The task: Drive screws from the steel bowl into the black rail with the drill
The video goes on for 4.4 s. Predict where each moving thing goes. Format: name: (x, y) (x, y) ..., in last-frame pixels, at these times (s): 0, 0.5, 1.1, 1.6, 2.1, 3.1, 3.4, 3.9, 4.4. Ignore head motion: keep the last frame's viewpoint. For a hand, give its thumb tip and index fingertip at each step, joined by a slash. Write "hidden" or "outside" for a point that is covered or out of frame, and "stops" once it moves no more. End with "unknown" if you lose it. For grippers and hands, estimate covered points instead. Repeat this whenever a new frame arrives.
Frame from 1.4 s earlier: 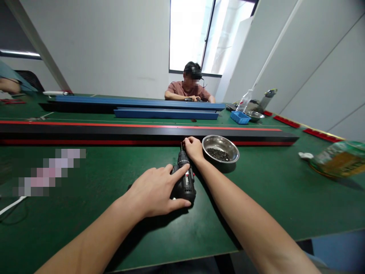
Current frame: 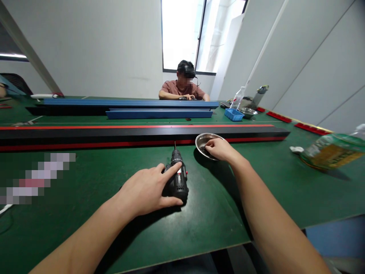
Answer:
small dark screw: hidden hidden hidden hidden hidden (202, 146) (202, 144) (201, 140) (174, 141)
right hand: (206, 147)/(204, 151) (207, 144)/(205, 147) (205, 142)/(202, 145) (206, 142)/(204, 140) (205, 148)/(205, 138) (204, 147)/(202, 141) (204, 146)/(201, 142) (202, 143)/(201, 141) (176, 143)/(171, 142)

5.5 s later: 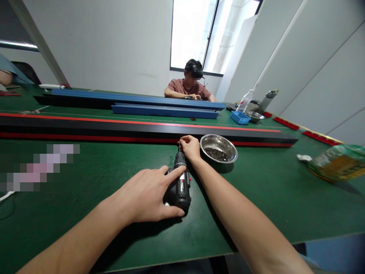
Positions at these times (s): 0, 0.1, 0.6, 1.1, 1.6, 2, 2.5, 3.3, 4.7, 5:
left hand: (184, 211)/(187, 167) (183, 212)/(186, 168) (185, 212)/(187, 168) (184, 212)/(186, 169) (184, 213)/(187, 168) (184, 213)/(186, 168) (185, 212)/(186, 168) (184, 202)/(185, 165) (184, 204)/(186, 164) (183, 206)/(186, 166)
right hand: (180, 140)/(179, 140) (180, 139)/(179, 140) (180, 140)/(179, 140) (181, 140)/(179, 140) (182, 137)/(178, 141) (180, 137)/(177, 143) (181, 138)/(177, 142) (184, 140)/(179, 141) (199, 132)/(199, 140) (212, 140)/(210, 148)

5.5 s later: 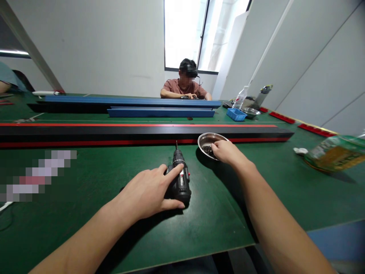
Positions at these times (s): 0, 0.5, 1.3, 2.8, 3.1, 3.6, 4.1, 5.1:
small dark screw: hidden hidden (210, 140) (200, 139) (177, 141) stops
right hand: (211, 145)/(211, 152) (208, 145)/(208, 151) (210, 142)/(208, 142) (200, 140)/(201, 140) (178, 141)/(178, 142) (177, 139)/(176, 139) (176, 139)/(176, 140) (180, 144)/(176, 141)

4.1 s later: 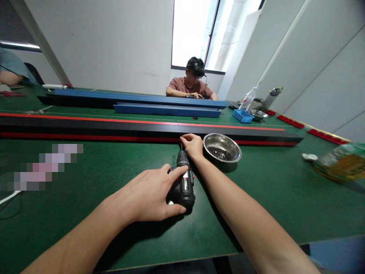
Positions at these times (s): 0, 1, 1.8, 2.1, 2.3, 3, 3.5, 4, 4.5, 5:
left hand: (185, 208)/(188, 168) (185, 207)/(188, 168) (185, 208)/(188, 167) (188, 208)/(188, 167) (189, 205)/(189, 165) (188, 203)/(187, 163) (186, 201)/(187, 162) stops
right hand: (181, 138)/(180, 138) (184, 144)/(180, 139) (185, 144)/(179, 139) (186, 142)/(181, 139) (188, 141)/(182, 138) (190, 134)/(187, 136) (216, 139)/(215, 147) (211, 154)/(210, 150) (216, 152)/(214, 145) (215, 146)/(215, 143)

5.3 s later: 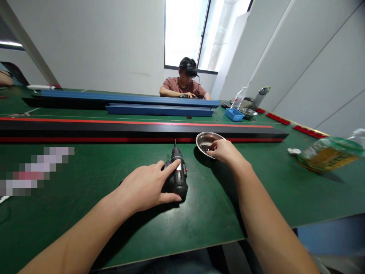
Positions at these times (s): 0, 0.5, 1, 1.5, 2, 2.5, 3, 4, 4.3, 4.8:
right hand: (208, 153)/(209, 152) (210, 155)/(207, 154) (208, 148)/(207, 144) (208, 147)/(206, 144) (210, 154)/(207, 151) (210, 157)/(207, 155) (210, 155)/(207, 154) (207, 144)/(205, 145) stops

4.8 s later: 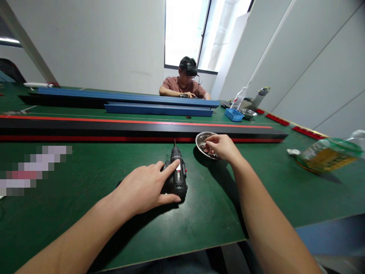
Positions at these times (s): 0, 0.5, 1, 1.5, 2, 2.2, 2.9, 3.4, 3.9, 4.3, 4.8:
small dark screw: (205, 142) (204, 142) (203, 142) (201, 138) (202, 138) (203, 139) (200, 139) (197, 138) (195, 139) stops
left hand: (180, 197)/(180, 161) (179, 197)/(180, 161) (179, 197)/(181, 161) (180, 200)/(181, 162) (180, 195)/(179, 161) (180, 198)/(181, 164) (188, 197)/(184, 164) stops
right hand: (207, 143)/(203, 143) (207, 145)/(203, 143) (205, 145)/(203, 144) (202, 140)/(201, 140) (204, 138)/(202, 140) (205, 140)/(202, 140) (202, 140)/(197, 139) (200, 140)/(195, 138) stops

